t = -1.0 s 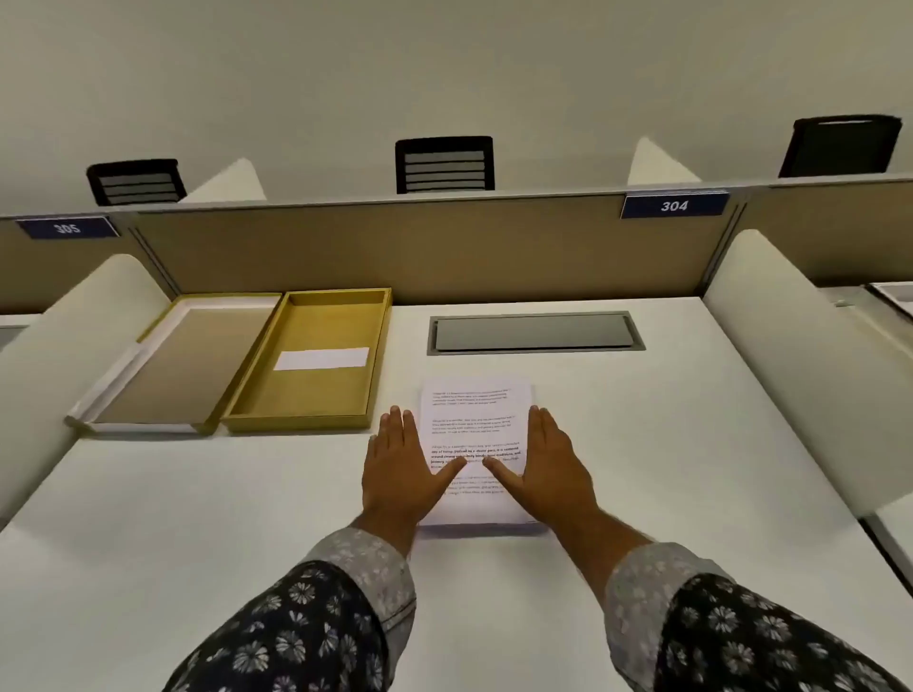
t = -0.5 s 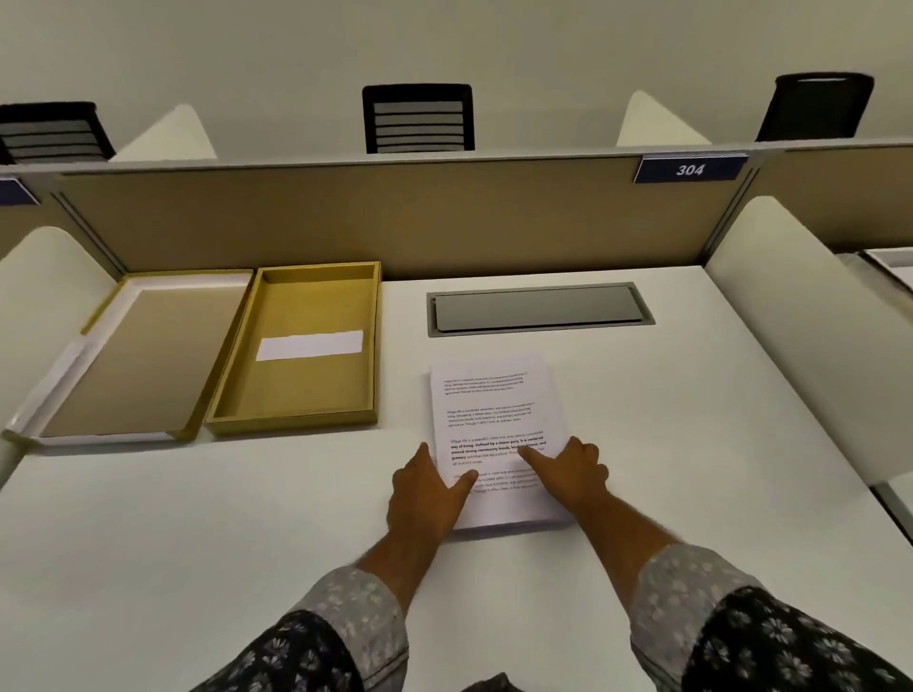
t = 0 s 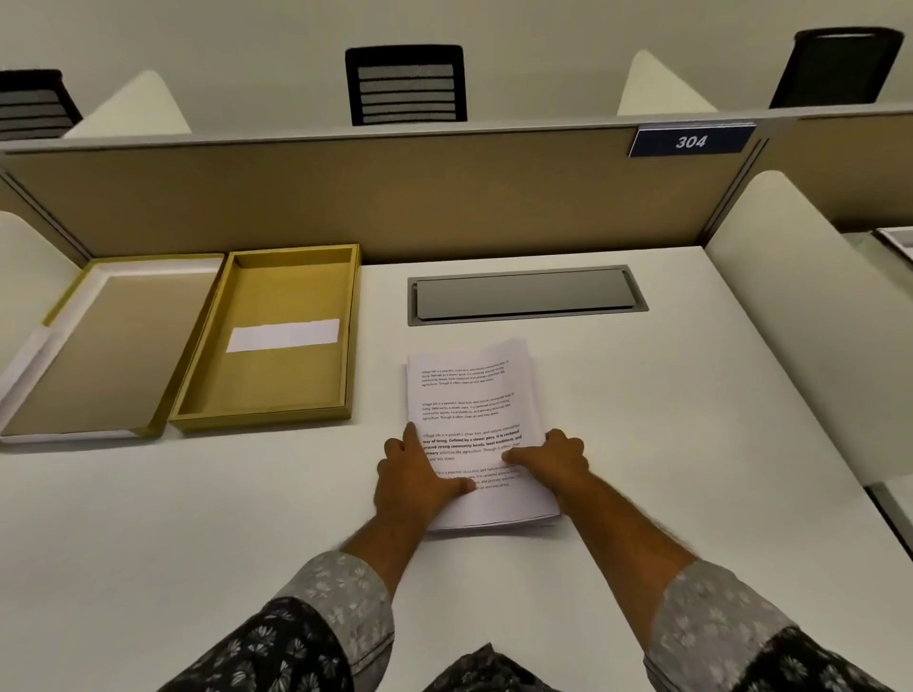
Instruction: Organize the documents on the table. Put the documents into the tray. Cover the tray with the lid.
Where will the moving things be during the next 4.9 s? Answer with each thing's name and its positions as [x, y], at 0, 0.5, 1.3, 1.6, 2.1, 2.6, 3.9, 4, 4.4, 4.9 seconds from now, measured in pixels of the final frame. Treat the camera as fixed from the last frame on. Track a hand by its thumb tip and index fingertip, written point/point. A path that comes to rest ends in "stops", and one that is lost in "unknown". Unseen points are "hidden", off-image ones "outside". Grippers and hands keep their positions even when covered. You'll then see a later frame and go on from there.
stack of printed white papers: [476, 432] [478, 431] [425, 404] [382, 420] [364, 426] [259, 336] [231, 330] stops
gold and white cardboard lid: [111, 347] [111, 347] [111, 347] [111, 347] [111, 347] [111, 347] [111, 347] [111, 347] [115, 349] [89, 339]
left hand: [478, 483]/[413, 430] [477, 483]/[416, 429] [385, 433]/[374, 405] [335, 452]/[326, 419] [327, 508]/[327, 474] [245, 418]/[234, 376] [161, 380]/[145, 366] [109, 402]/[97, 403] [76, 420]/[104, 440] [68, 398]/[49, 409]
right hand: [503, 457]/[541, 448] [509, 450]/[536, 430] [480, 461]/[483, 421] [433, 472]/[435, 438] [414, 484]/[416, 450] [319, 413]/[324, 381] [296, 356]/[318, 356] [274, 362]/[293, 360] [200, 399]/[217, 393] [122, 389]/[131, 385]

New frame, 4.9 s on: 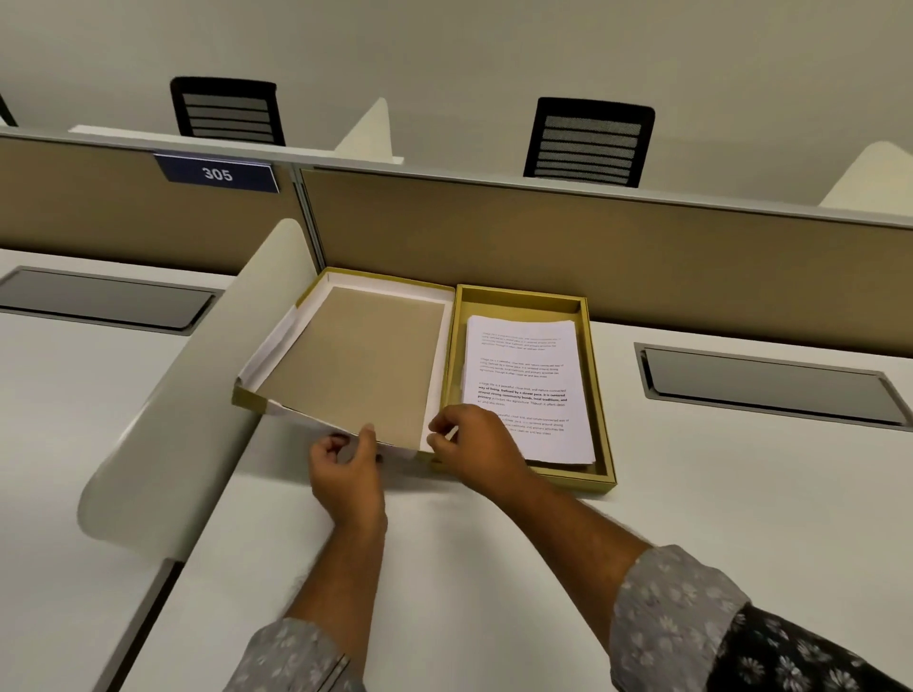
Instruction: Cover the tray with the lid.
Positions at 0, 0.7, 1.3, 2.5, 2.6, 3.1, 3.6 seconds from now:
gold and white cardboard lid: [359, 360] [410, 308] [483, 345] [523, 383] stops
left hand: [367, 426]/[348, 434] [424, 428]/[382, 410] [456, 479]/[430, 449] [464, 466]/[436, 440] [470, 447]/[440, 421] [498, 381]/[466, 342] [495, 359]/[463, 328]
right hand: [431, 431]/[429, 425] [354, 325]/[361, 329] [564, 395]/[549, 398] [625, 484]/[633, 474] [608, 460]/[624, 445] [569, 389]/[590, 363] [573, 371]/[593, 346]

